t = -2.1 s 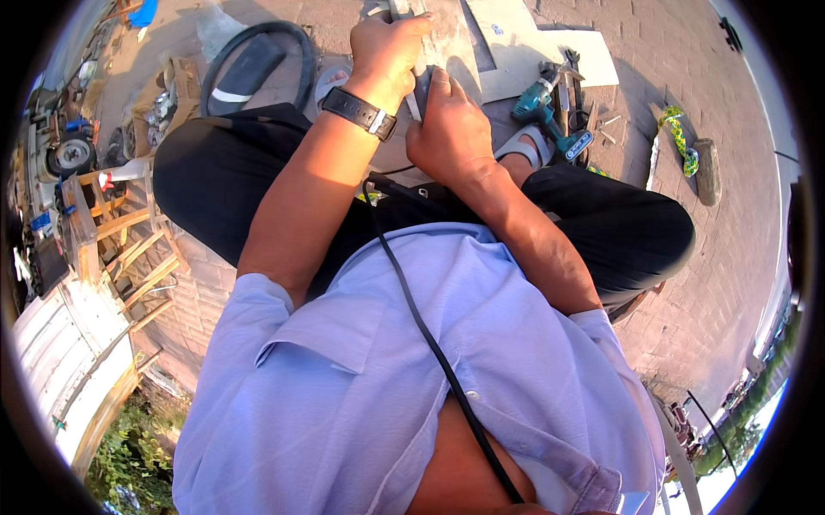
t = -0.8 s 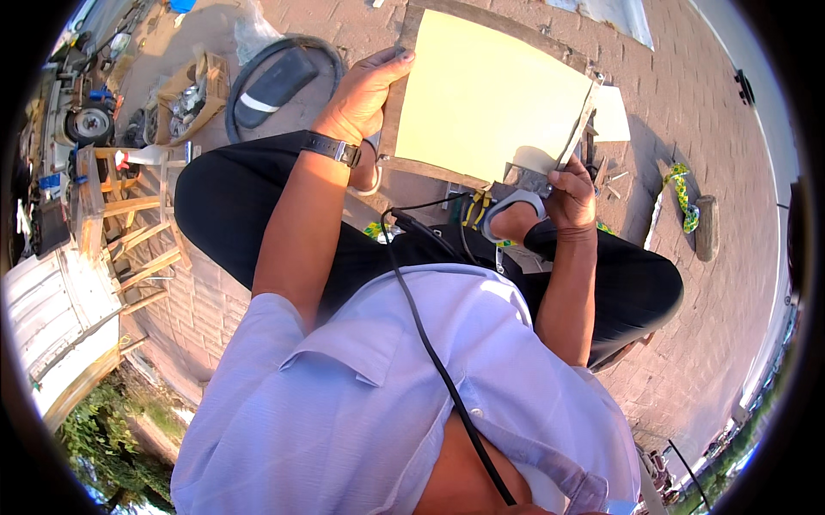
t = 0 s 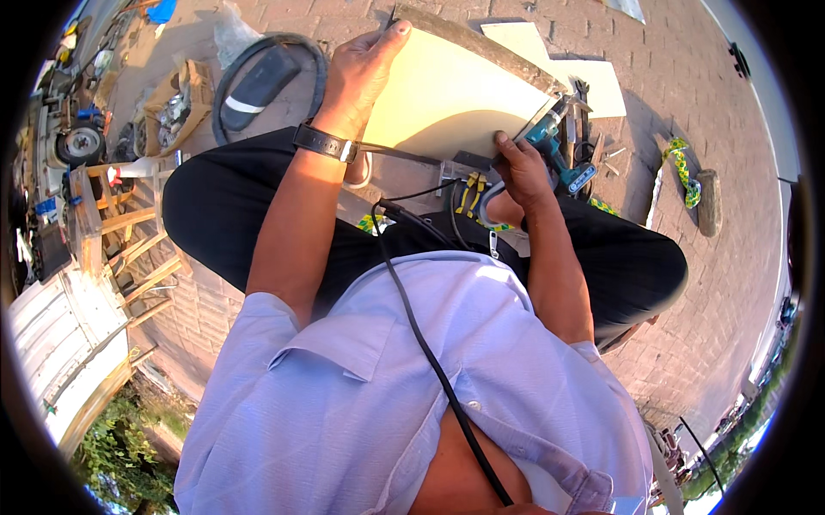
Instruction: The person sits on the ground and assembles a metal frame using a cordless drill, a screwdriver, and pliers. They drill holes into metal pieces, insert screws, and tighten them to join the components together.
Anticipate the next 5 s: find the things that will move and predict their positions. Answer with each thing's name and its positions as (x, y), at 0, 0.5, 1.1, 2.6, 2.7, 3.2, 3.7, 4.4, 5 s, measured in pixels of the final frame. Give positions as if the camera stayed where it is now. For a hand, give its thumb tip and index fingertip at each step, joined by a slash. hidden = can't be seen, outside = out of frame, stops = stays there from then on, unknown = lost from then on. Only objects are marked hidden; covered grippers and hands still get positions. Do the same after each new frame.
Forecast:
metal-framed beige panel: (458, 90) (451, 85) (432, 94) (420, 83) (411, 89) (429, 102) (429, 102) (417, 101) (413, 107)
teal cordless drill: (554, 144) (554, 144) (554, 144) (554, 144) (554, 144) (551, 140) (549, 143) (530, 140) (520, 138)
green-handled screwdriver: hidden hidden (448, 182) (448, 182) (448, 182) (454, 168) (443, 139) stops
left hand: (406, 31)/(407, 45) (401, 19)/(401, 33) outside (484, 108)/(484, 95) (473, 113)/(467, 104) (452, 171)/(440, 171) (460, 162)/(458, 151) (477, 120)/(477, 87) (479, 122)/(477, 89)
right hand: (502, 133)/(492, 130) (498, 125)/(488, 125) (515, 109)/(497, 106) (475, 185)/(485, 183) (473, 187)/(483, 184) (533, 157)/(550, 146) (543, 158)/(558, 147) (516, 166)/(526, 162) (508, 162)/(516, 161)

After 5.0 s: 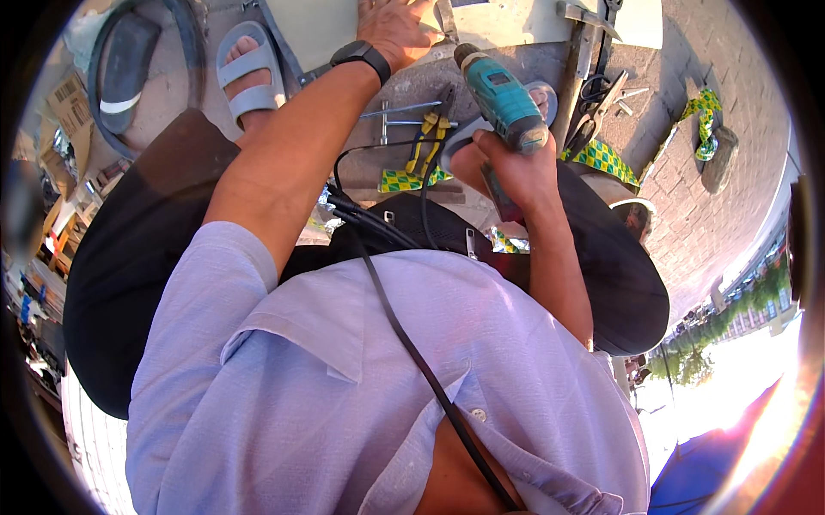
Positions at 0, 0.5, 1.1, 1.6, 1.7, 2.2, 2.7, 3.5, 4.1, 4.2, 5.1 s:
metal-framed beige panel: (333, 23) (334, 25) (336, 27) (337, 23) (336, 22) (355, 12) stops
teal cordless drill: (508, 106) (510, 105) (491, 100) (502, 93) (503, 93) (483, 66) (479, 59) stops
right hand: (482, 136)/(496, 124) (484, 132)/(496, 124) (483, 144)/(497, 114) (499, 130)/(508, 120) (498, 131)/(508, 120) (495, 136)/(506, 121) (494, 145)/(503, 127) (493, 148)/(503, 129) (493, 148)/(502, 129) (493, 147)/(502, 129) (482, 138)/(493, 120)

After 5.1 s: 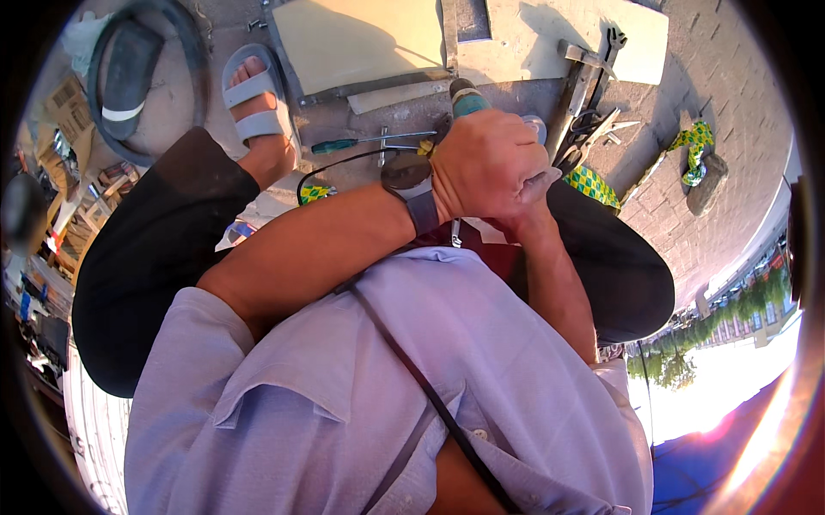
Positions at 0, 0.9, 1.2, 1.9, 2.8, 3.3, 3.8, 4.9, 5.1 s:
metal-framed beige panel: (363, 41) (450, 23) (464, 27) (424, 27) (355, 32) (362, 105) (375, 127) (372, 113) (380, 98)
teal cordless drill: (470, 106) (487, 115) (488, 111) (574, 141) (582, 109) (589, 126) stops
left hand: (538, 175)/(532, 170) (482, 49)/(460, 38) (450, 53)/(410, 34) (442, 42)/(426, 27) (361, 52)/(356, 50) (376, 117)/(388, 126) (419, 162)/(419, 148) (386, 137)/(368, 134) (380, 123)/(365, 114)
right hand: (473, 175)/(484, 158) (478, 149)/(490, 138) (482, 149)/(491, 133) (538, 169)/(543, 147) (568, 125)/(586, 119) (453, 155)/(461, 114) (473, 132)/(467, 107) outside outside

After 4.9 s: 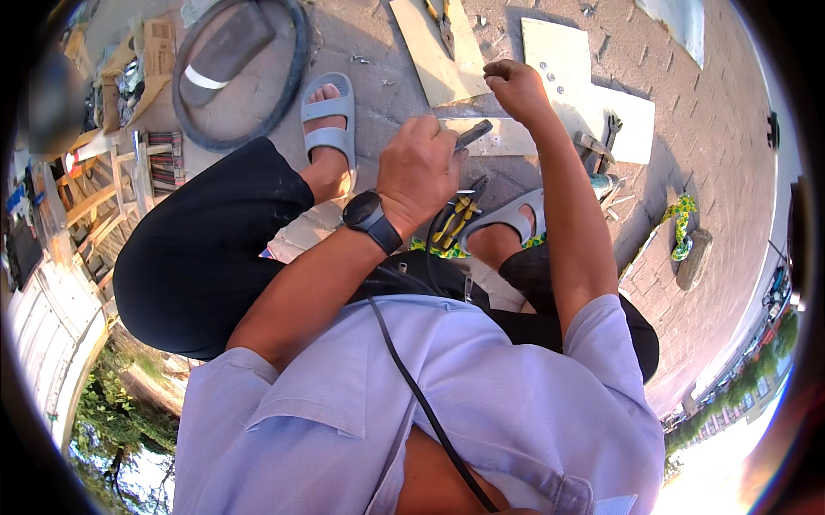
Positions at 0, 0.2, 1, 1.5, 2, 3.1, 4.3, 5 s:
metal-framed beige panel: (445, 144) (453, 129) (458, 120) (462, 116) (471, 122) (484, 144) (477, 176) (452, 178)
small metal screw: hidden hidden hidden hidden (515, 119) (513, 142) hidden hidden
left hand: (460, 155)/(449, 148) (458, 143)/(450, 133) (467, 130)/(460, 121) (468, 129)/(460, 117) (482, 130)/(461, 121) (487, 153)/(478, 143) (502, 167)/(497, 161) (374, 82)/(365, 83)
right hand: (489, 77)/(486, 69) (452, 45)/(466, 34) (426, 15)/(433, 7) (494, 39)/(494, 34) (521, 128)/(517, 120) (525, 142)/(521, 138) (535, 147)/(534, 149) (539, 152)/(540, 157)

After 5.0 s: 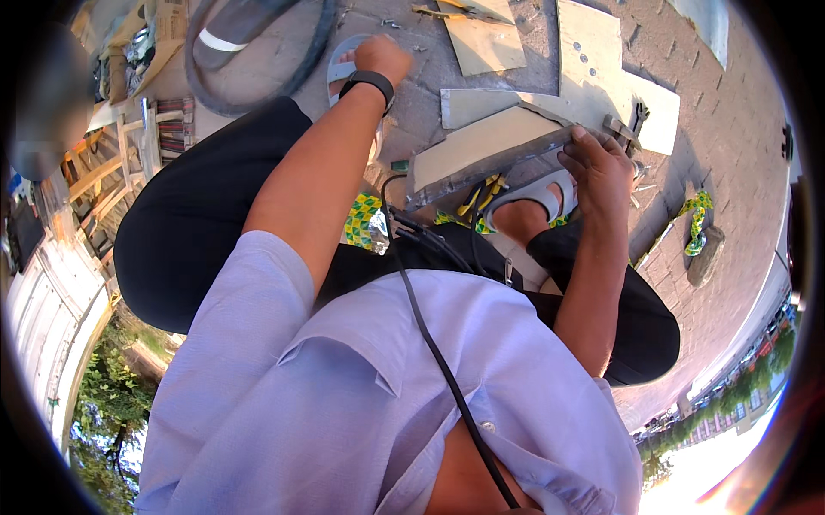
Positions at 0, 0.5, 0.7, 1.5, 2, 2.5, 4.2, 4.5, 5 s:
metal-framed beige panel: (487, 148) (491, 151) (495, 159) (515, 133) (514, 136) (523, 134) (511, 138) (506, 139) (494, 133)
left hand: (402, 49)/(392, 50) (391, 31)/(383, 25) (396, 22)/(390, 20) (535, 95)/(530, 87) (546, 104)/(547, 91) (547, 100)/(546, 97) (544, 77)/(525, 89) (544, 77)/(525, 88) (548, 83)/(527, 89)
right hand: (579, 128)/(577, 133) (577, 136)/(573, 139) (579, 156)/(573, 153) (564, 115)/(558, 117) (556, 118)/(558, 105) (559, 107)/(555, 101) (547, 105)/(550, 94) (545, 103)/(546, 92) (559, 58)/(568, 31)

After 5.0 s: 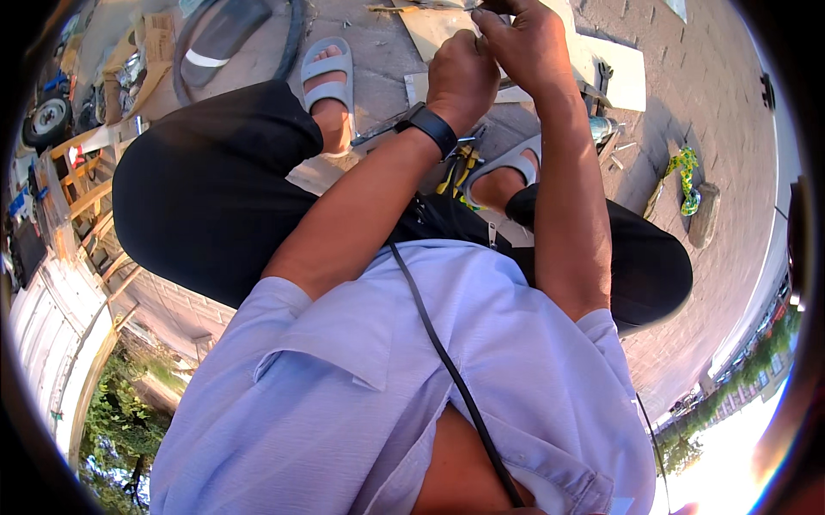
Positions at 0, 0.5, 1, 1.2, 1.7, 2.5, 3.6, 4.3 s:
metal-framed beige panel: (451, 97) (466, 94) (474, 96) (476, 93) (485, 96) (486, 84) (410, 101) (435, 80)
green-handled screwdriver: (455, 150) (455, 150) (455, 150) (455, 150) (455, 150) (455, 150) (434, 144) (531, 126)
left hand: (490, 41)/(476, 53) (493, 40)/(476, 47) (505, 59)/(488, 71) (518, 65)/(500, 72) (518, 70)/(504, 76) (514, 89)/(516, 70) (510, 53)/(507, 40) (512, 55)/(506, 44)
right hand: (488, 10)/outside (532, 83)/(538, 76) (521, 95)/(523, 76) (519, 93)/(521, 76) (517, 92)/(517, 75) (515, 84)/(514, 69) (420, 171)/(411, 156) (509, 141)/(519, 129)

